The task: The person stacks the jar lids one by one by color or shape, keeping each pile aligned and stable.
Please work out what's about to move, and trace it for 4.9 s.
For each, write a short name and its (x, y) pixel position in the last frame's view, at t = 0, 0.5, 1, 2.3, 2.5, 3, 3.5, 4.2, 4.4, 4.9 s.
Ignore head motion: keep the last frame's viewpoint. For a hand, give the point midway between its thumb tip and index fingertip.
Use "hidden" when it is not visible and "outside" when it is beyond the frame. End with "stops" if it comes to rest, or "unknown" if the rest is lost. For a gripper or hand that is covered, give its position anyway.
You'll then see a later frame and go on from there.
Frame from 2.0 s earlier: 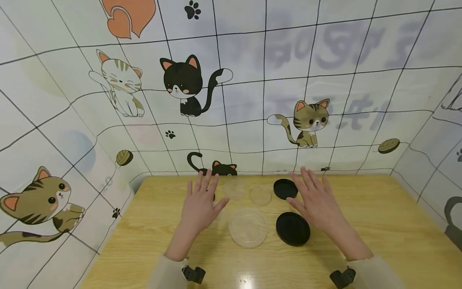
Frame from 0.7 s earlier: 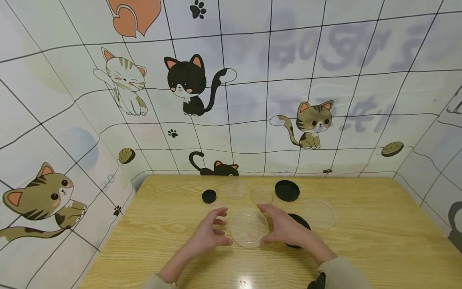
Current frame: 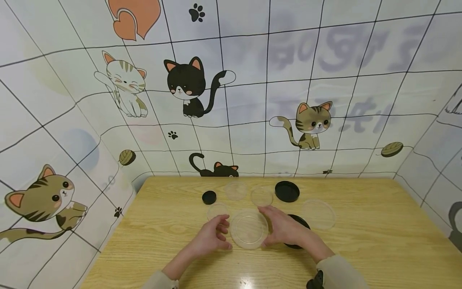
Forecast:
largest clear plastic lid: (249, 229) (249, 229) (248, 231) (239, 254) (239, 253) (240, 251) (239, 249) (243, 245) stops
left hand: (233, 232) (235, 233) (234, 234) (225, 253) (225, 253) (227, 252) (226, 250) (235, 229) (249, 224) (284, 207)
right hand: (262, 226) (262, 228) (261, 230) (255, 254) (255, 254) (257, 252) (258, 250) (274, 233) (286, 225) (323, 207)

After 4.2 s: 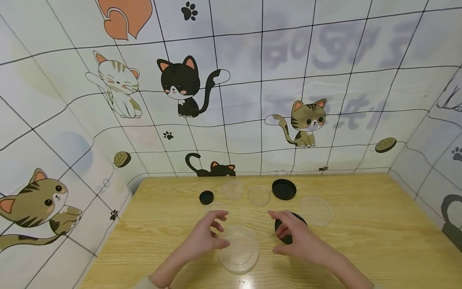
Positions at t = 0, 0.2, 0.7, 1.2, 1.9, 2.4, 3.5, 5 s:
large clear plastic lid: (315, 210) (315, 210) (315, 210) (315, 210) (315, 210) (317, 210) (318, 208) (256, 228)
left hand: (232, 228) (247, 223) (282, 205) (305, 198) (308, 205) (311, 207) (309, 207) (247, 231)
right hand: (272, 231) (284, 222) (320, 204) (330, 206) (331, 213) (329, 214) (331, 211) (269, 229)

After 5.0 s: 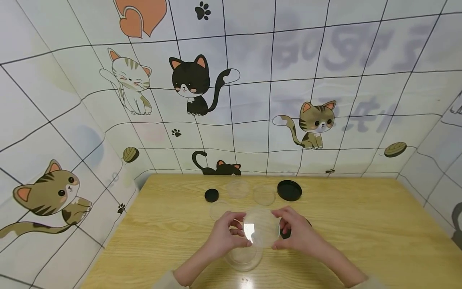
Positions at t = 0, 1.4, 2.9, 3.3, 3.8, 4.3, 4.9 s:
large clear plastic lid: (261, 227) (239, 244) stops
left hand: (252, 230) (231, 248) (231, 236) (237, 215) (235, 187) (232, 180) (234, 183)
right hand: (274, 229) (252, 246) (254, 238) (259, 221) (256, 190) (252, 187) (251, 187)

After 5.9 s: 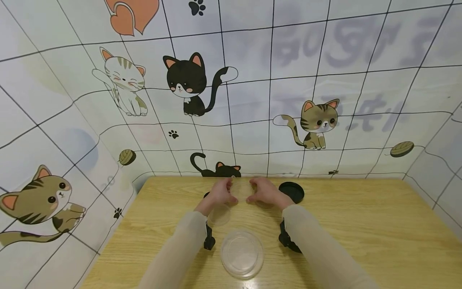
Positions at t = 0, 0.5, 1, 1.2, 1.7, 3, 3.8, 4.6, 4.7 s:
medium frosted plastic lid: (241, 190) (242, 191) (240, 188) (240, 190) (239, 210) (238, 249) stops
left hand: (238, 190) (240, 192) (238, 188) (237, 191) (236, 211) (232, 251) (231, 253) (232, 246) (233, 242)
right hand: (251, 191) (251, 192) (249, 188) (249, 190) (250, 210) (248, 250) (247, 251) (248, 239) (250, 234)

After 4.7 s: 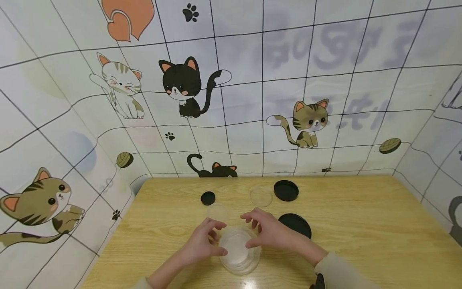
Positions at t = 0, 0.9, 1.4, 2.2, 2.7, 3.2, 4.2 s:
medium clear plastic lid: hidden (261, 195) (261, 195) (255, 197) (255, 197) (254, 196) (236, 237)
left hand: (230, 239) (249, 197) (250, 195) (250, 198) (252, 199) (251, 198) (231, 239)
right hand: (246, 231) (270, 195) (272, 197) (265, 198) (265, 201) (265, 199) (248, 238)

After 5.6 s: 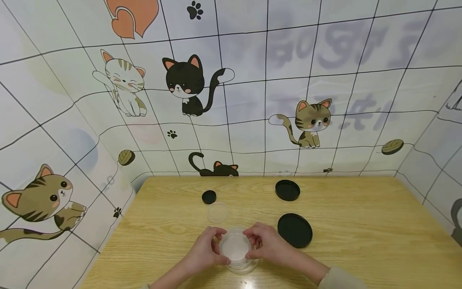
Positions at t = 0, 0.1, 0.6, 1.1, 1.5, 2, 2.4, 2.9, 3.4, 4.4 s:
left hand: (231, 248) (231, 249) (231, 249) (231, 250) (226, 240) (209, 217) (208, 216) (209, 216) (212, 218) (217, 214)
right hand: (246, 246) (246, 247) (246, 247) (246, 247) (244, 236) (233, 206) (229, 208) (228, 211) (227, 214) (231, 211)

